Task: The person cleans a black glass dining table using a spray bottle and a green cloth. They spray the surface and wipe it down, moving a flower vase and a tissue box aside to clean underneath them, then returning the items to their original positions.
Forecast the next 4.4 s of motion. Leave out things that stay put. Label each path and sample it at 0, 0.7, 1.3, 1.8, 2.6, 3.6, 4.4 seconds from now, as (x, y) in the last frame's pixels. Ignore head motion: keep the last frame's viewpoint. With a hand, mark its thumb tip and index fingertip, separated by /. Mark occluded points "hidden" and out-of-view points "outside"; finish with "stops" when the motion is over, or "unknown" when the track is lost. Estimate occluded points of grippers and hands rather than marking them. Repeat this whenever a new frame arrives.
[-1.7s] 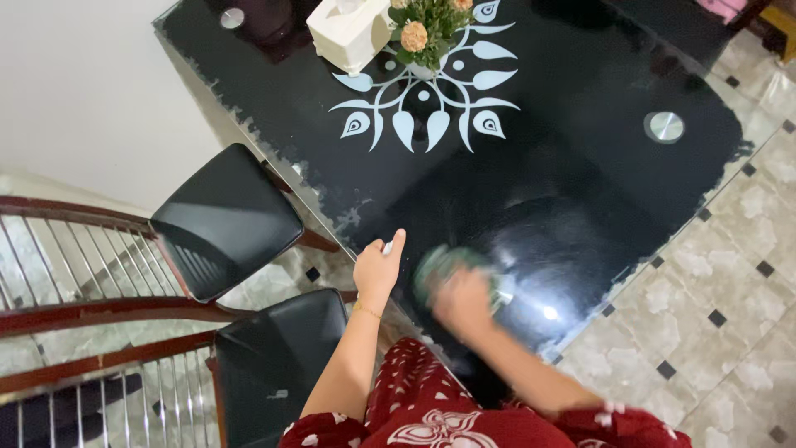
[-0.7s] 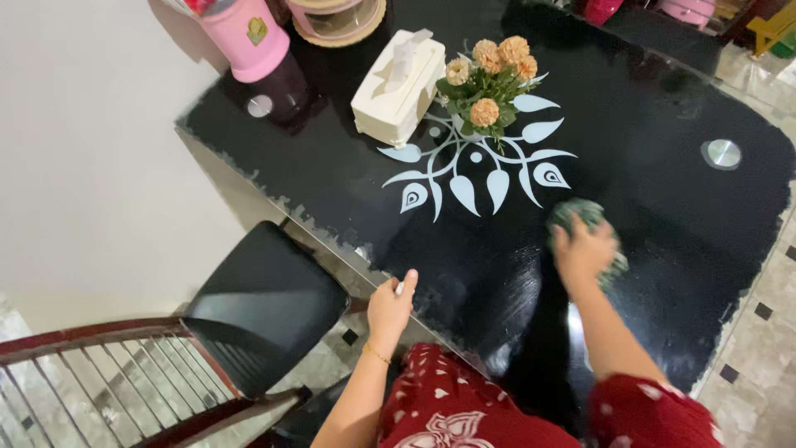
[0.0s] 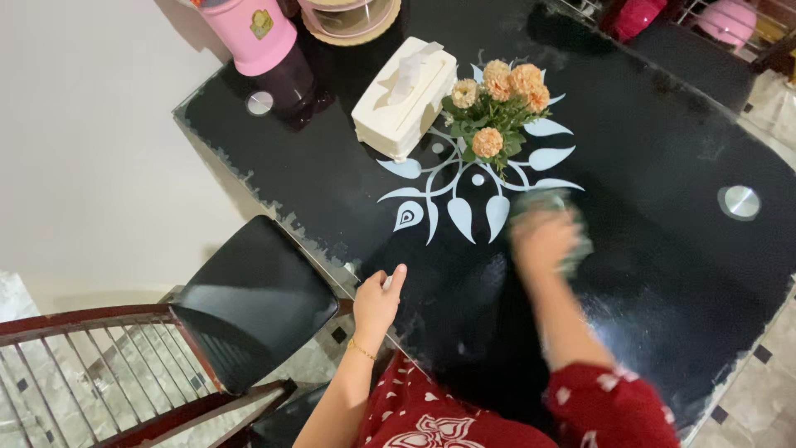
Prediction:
green checked cloth: (551, 229) (500, 223) (489, 207) (459, 205) (573, 275) (595, 271) (515, 179)
small white spray bottle: (387, 283) (345, 246) (317, 203) (307, 195) hidden hidden (389, 173)
white vase of peach flowers: (495, 117) (495, 117) (495, 117) (495, 117) (473, 102) (654, 180) (653, 205)
left hand: (402, 267)/(391, 295) (361, 231)/(349, 255) (333, 194)/(319, 217) (322, 185)/(309, 210) (450, 173)/(439, 139) (598, 223)/(608, 176) (410, 174)/(397, 165)
right hand: (523, 221)/(543, 209) (482, 223)/(495, 228) (468, 198)/(486, 196) (436, 205)/(446, 192) (554, 257)/(574, 260) (588, 251)/(621, 230) (491, 176)/(503, 150)

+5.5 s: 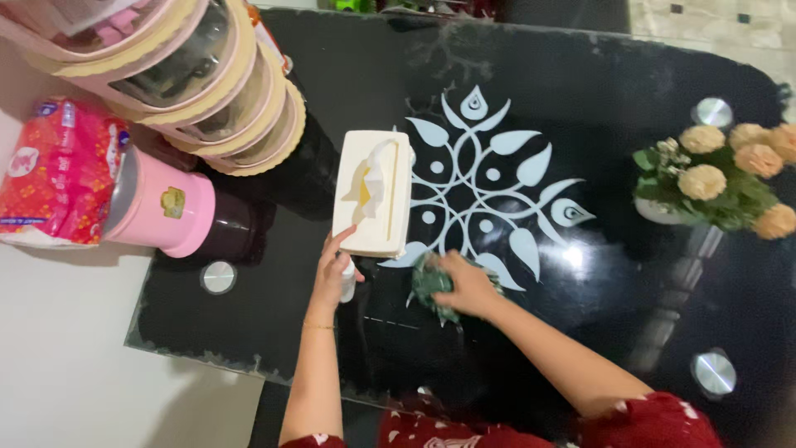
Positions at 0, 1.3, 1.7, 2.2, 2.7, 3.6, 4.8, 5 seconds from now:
green checked cloth: (448, 286) (492, 351) (519, 223) (449, 351) (446, 346) (450, 286) (449, 238) (506, 179)
small white spray bottle: (347, 279) (432, 288) (350, 334) (394, 236) (420, 200) (428, 182) (415, 176) (409, 181)
cream tissue box: (373, 194) (695, 239) stops
left hand: (345, 254)/(354, 230) (443, 265)/(444, 275) (351, 295)/(359, 322) (406, 221)/(398, 248) (433, 188)/(424, 210) (438, 170)/(428, 194) (429, 160)/(415, 185) (424, 166)/(410, 189)
right hand: (437, 300)/(432, 256) (460, 365)/(464, 334) (485, 217)/(496, 198) (423, 369)/(421, 341) (419, 367)/(418, 337) (433, 311)/(420, 290) (429, 266)/(421, 239) (486, 190)/(494, 177)

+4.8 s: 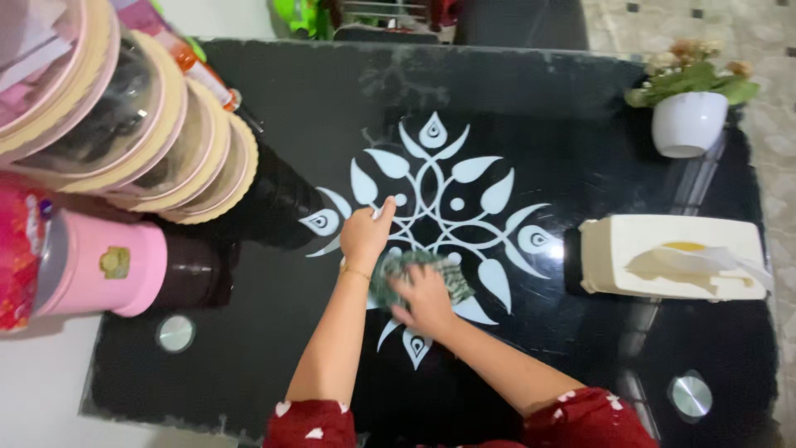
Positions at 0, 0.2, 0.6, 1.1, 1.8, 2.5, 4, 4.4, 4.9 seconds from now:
green checked cloth: (418, 279) (473, 212) (412, 282) (520, 185) (435, 255) (348, 321) (279, 258) (231, 401) (245, 298)
small white spray bottle: (377, 214) (370, 220) (365, 226) (350, 246) (316, 314) (270, 312) (175, 354) (155, 390) (164, 411)
left hand: (390, 198)/(378, 223) (385, 205)/(373, 227) (377, 211)/(369, 239) (362, 230)/(355, 257) (323, 299)/(324, 325) (278, 297)/(281, 323) (174, 335)/(196, 358) (153, 369)/(181, 389) (157, 390)/(188, 411)
right hand: (398, 311)/(388, 282) (453, 223)/(460, 210) (399, 311)/(392, 285) (486, 177)/(505, 165) (407, 264)/(416, 244) (335, 341)/(322, 321) (268, 282)/(270, 268) (230, 436)/(211, 423) (234, 316)/(228, 301)

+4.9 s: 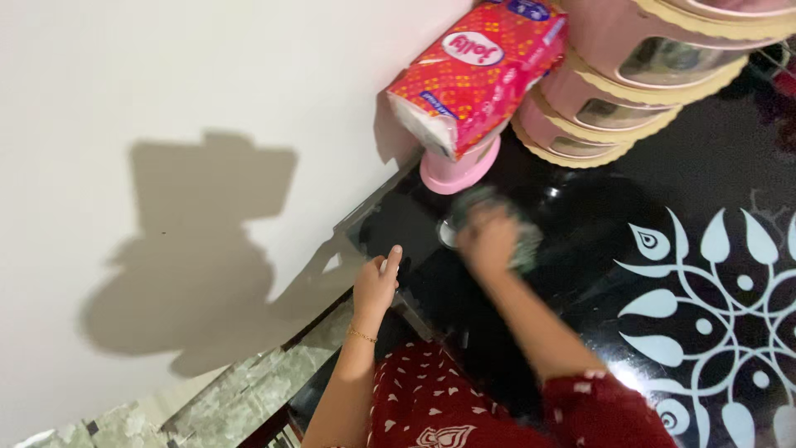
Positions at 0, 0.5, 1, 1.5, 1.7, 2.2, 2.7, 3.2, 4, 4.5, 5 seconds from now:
green checked cloth: (493, 228) (394, 223) (412, 226) (539, 210) (458, 318) (532, 323) (624, 312) (616, 376) (649, 383) (725, 396) (616, 347)
small white spray bottle: (384, 266) (364, 270) (360, 259) (394, 272) (417, 281) (457, 343) (456, 386) (487, 378) (524, 447) (521, 429) (500, 356)
left hand: (398, 248)/(394, 280) (373, 250)/(378, 275) (370, 240)/(374, 266) (408, 253)/(404, 284) (427, 260)/(418, 286) (474, 323)/(457, 348) (477, 375)/(456, 398) (516, 371)/(486, 392) (549, 439)/outside (546, 419)/(519, 438) (524, 345)/(500, 365)
right hand: (470, 233)/(475, 217) (372, 245)/(373, 223) (392, 247)/(391, 223) (501, 208)/(517, 198) (437, 338)/(433, 319) (503, 330)/(506, 324) (587, 298)/(603, 289) (585, 374)/(597, 365) (626, 370)/(627, 367) (693, 372)/(720, 366) (581, 347)/(594, 339)

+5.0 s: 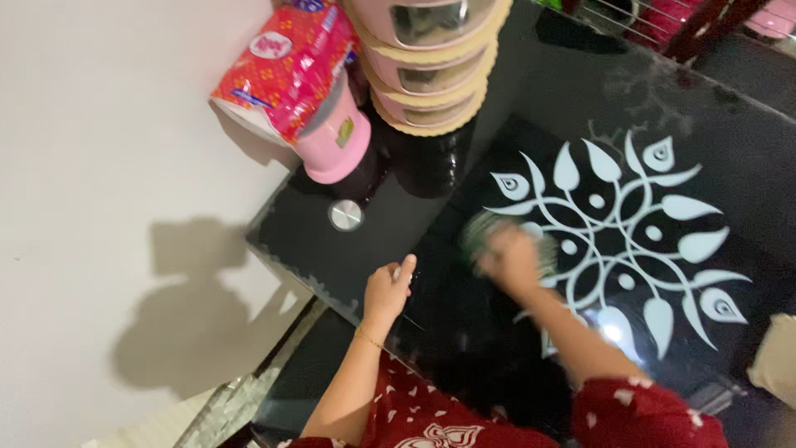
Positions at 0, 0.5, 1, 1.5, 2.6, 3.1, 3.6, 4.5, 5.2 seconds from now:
green checked cloth: (507, 248) (411, 207) (405, 177) (412, 176) (423, 165) (469, 149) (404, 175) (426, 128) (397, 127)
small white spray bottle: (399, 275) (329, 187) (304, 133) (219, 71) (237, 76) outside outside (348, 123) (337, 127)
red Jolly tissue pack: (284, 70) (284, 70) (283, 23) outside hidden hidden hidden hidden hidden
pink container with clear lid: (332, 133) (332, 133) (332, 133) (332, 133) (332, 133) (332, 133) (332, 133) (331, 68) (338, 67)
white folded paper: hidden hidden hidden outside (303, 30) outside hidden hidden hidden
left hand: (412, 257)/(406, 286) (323, 165)/(327, 172) (280, 85)/(279, 73) (134, 35)/outside (330, 37)/(305, 37) outside unknown
right hand: (482, 258)/(488, 247) (392, 219)/(397, 203) (378, 195)/(376, 168) (386, 192)/(384, 168) (398, 170)/(405, 147) (444, 152)/(455, 131) (387, 183)/(388, 162) (400, 140)/(404, 119) (392, 135)/(387, 74)

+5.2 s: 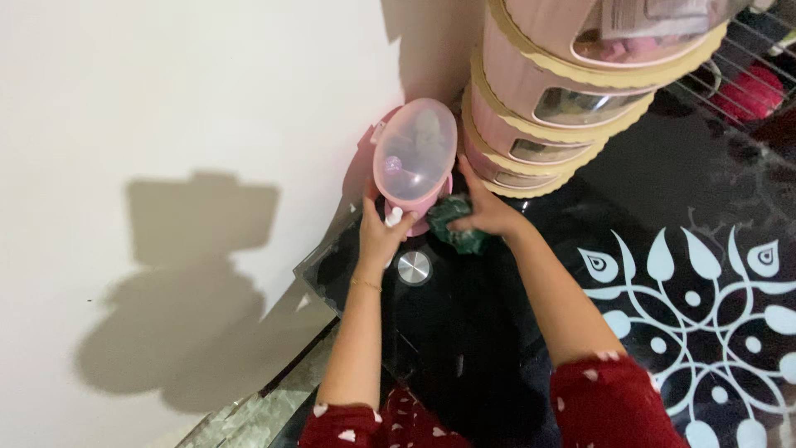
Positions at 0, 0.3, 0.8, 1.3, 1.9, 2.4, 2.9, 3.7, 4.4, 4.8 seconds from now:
green checked cloth: (458, 223) (448, 270) (491, 335) (411, 208) (409, 227) (393, 216) (377, 230) (531, 276) (446, 153) (413, 107)
small white spray bottle: (393, 218) (388, 267) (445, 279) (358, 288) (359, 284) (359, 277) (323, 290) (459, 277) (389, 191) (396, 189)
pink container with clear lid: (414, 162) (420, 196) (522, 224) (522, 224) (522, 224) (522, 224) (522, 224) (495, 210) (397, 137) (390, 147)
left hand: (416, 214)/(381, 180) (419, 255)/(392, 206) (465, 281)/(436, 235) (379, 280)/(363, 272) (381, 279)/(364, 271) (380, 268)/(366, 264) (340, 277)/(332, 275) (485, 282)/(450, 231) (407, 186)/(359, 152) (414, 179)/(367, 161)
right hand: (451, 232)/(458, 161) (444, 275)/(450, 202) (456, 338)/(464, 313) (386, 214)/(392, 202) (388, 237)/(392, 223) (368, 225)/(378, 214) (355, 252)/(351, 234) (502, 281)/(525, 228) (443, 163)/(454, 129) (380, 118)/(402, 95)

